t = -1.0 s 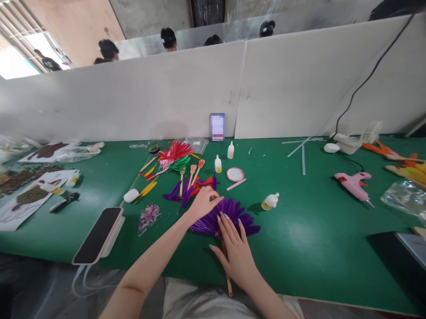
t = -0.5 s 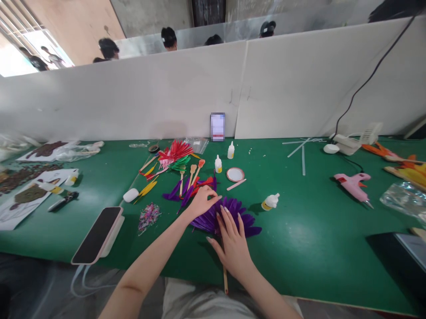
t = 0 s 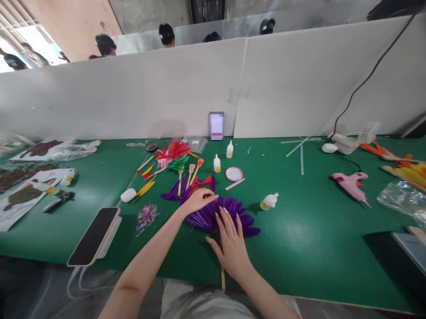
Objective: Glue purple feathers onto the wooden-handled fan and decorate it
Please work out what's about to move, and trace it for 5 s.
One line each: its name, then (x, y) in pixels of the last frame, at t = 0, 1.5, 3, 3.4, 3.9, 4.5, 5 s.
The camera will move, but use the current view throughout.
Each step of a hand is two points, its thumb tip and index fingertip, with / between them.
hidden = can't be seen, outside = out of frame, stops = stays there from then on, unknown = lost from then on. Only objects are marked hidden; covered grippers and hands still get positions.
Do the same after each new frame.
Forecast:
purple feather: (213, 183) (213, 183) (213, 183) (214, 180) (202, 192) (208, 257) (203, 237)
left hand: (217, 195)/(217, 199) (220, 193)/(217, 200) (212, 182)/(210, 182) (216, 186)/(216, 178) (203, 202)/(201, 192) (190, 244)/(194, 238) (212, 240)/(209, 248)

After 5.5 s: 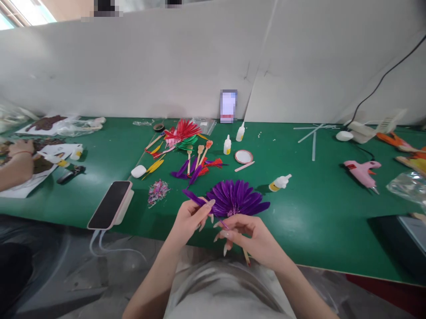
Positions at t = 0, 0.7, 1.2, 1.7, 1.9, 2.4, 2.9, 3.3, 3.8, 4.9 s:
purple feather: (199, 201) (191, 205) (193, 209) (203, 209) (207, 208) (201, 209) (199, 203) (161, 206) (113, 221) (271, 201)
left hand: (213, 203)/(210, 216) (205, 207)/(205, 218) (208, 213)/(209, 221) (218, 214)/(215, 224) (221, 214)/(217, 224) (215, 210)/(212, 219) (211, 207)/(204, 223) (173, 207)/(170, 221) (133, 215)/(134, 222) (270, 205)/(267, 204)
right hand: (221, 234)/(221, 231) (214, 243)/(213, 232) (222, 242)/(226, 250) (230, 241)/(226, 253) (233, 244)/(235, 260) (241, 227)/(240, 246) (217, 228)/(221, 233) (183, 224)/(189, 226) (153, 193)/(156, 199) (259, 219)/(260, 226)

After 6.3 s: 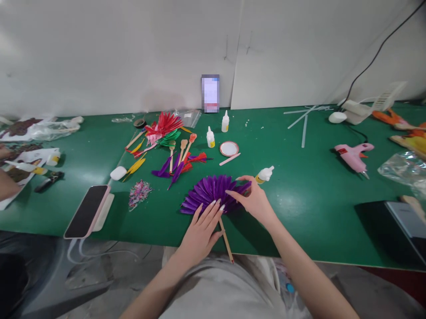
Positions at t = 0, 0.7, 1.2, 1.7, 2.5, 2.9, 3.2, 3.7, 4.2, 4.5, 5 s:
right hand: (230, 190)/(236, 183) (232, 186)/(238, 189) (234, 186)/(238, 188) (237, 183)/(235, 183) (232, 189)/(233, 179) (231, 188)/(233, 181) (242, 179)/(241, 177) (230, 191)/(232, 184) (233, 186)/(234, 185) (233, 189)/(233, 187) (236, 185)/(232, 185)

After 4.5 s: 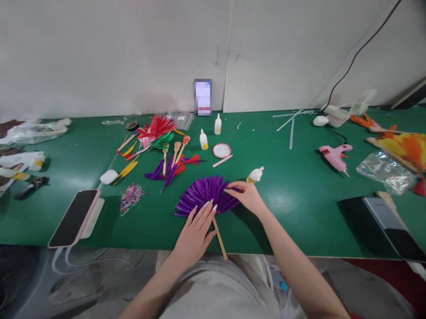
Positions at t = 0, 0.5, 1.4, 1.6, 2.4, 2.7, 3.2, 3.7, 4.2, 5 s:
right hand: (226, 190)/(226, 189) (229, 186)/(225, 186) (215, 210)/(207, 192) (211, 222)/(207, 197) (209, 233)/(202, 206) (210, 230)/(202, 206) (212, 228)/(202, 209) (209, 230)/(201, 209) (220, 233)/(207, 216) (220, 228)/(211, 208)

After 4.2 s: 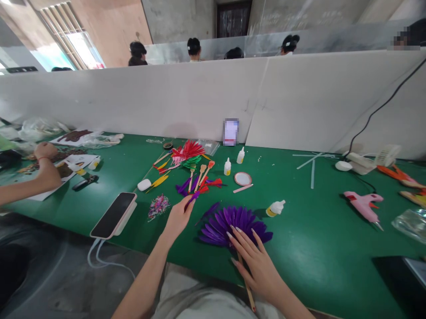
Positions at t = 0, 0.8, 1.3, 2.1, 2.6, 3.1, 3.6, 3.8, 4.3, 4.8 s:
purple feather: (194, 198) (204, 194) (215, 195) (211, 203) (203, 201) (210, 204) (208, 202) (207, 202) (211, 204) (210, 207)
left hand: (195, 203)/(196, 199) (205, 190)/(207, 193) (217, 192)/(222, 189) (215, 205)/(208, 216) (204, 200)/(199, 212) (213, 207)/(207, 219) (212, 205)/(208, 218) (211, 206)/(209, 218) (217, 210)/(216, 218) (214, 209)/(215, 217)
right hand: (239, 259)/(229, 237) (240, 252)/(233, 229) (215, 214)/(211, 216) (212, 226)/(211, 233) (216, 229)/(210, 227) (211, 229)/(213, 236) (222, 223)/(223, 236) (226, 221)/(222, 231) (221, 226)/(221, 240) (223, 224)/(217, 237)

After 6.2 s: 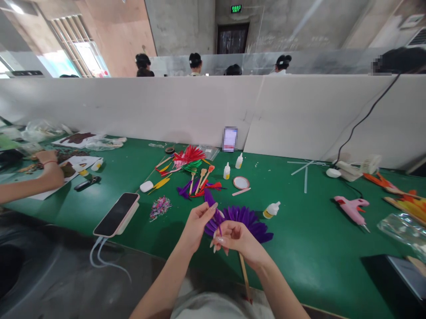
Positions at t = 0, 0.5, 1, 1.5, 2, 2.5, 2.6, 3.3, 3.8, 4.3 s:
purple feather: (212, 204) (210, 207) (210, 210) (197, 230) (203, 282) (200, 317) outside outside outside outside
left hand: (217, 207)/(218, 214) (215, 211)/(216, 216) (215, 212)/(217, 217) (190, 226)/(195, 227) (205, 289)/(211, 269) outside outside outside outside outside
right hand: (218, 239)/(218, 238) (218, 229)/(220, 244) (218, 236)/(215, 245) (213, 290)/(210, 303) outside outside outside outside outside outside

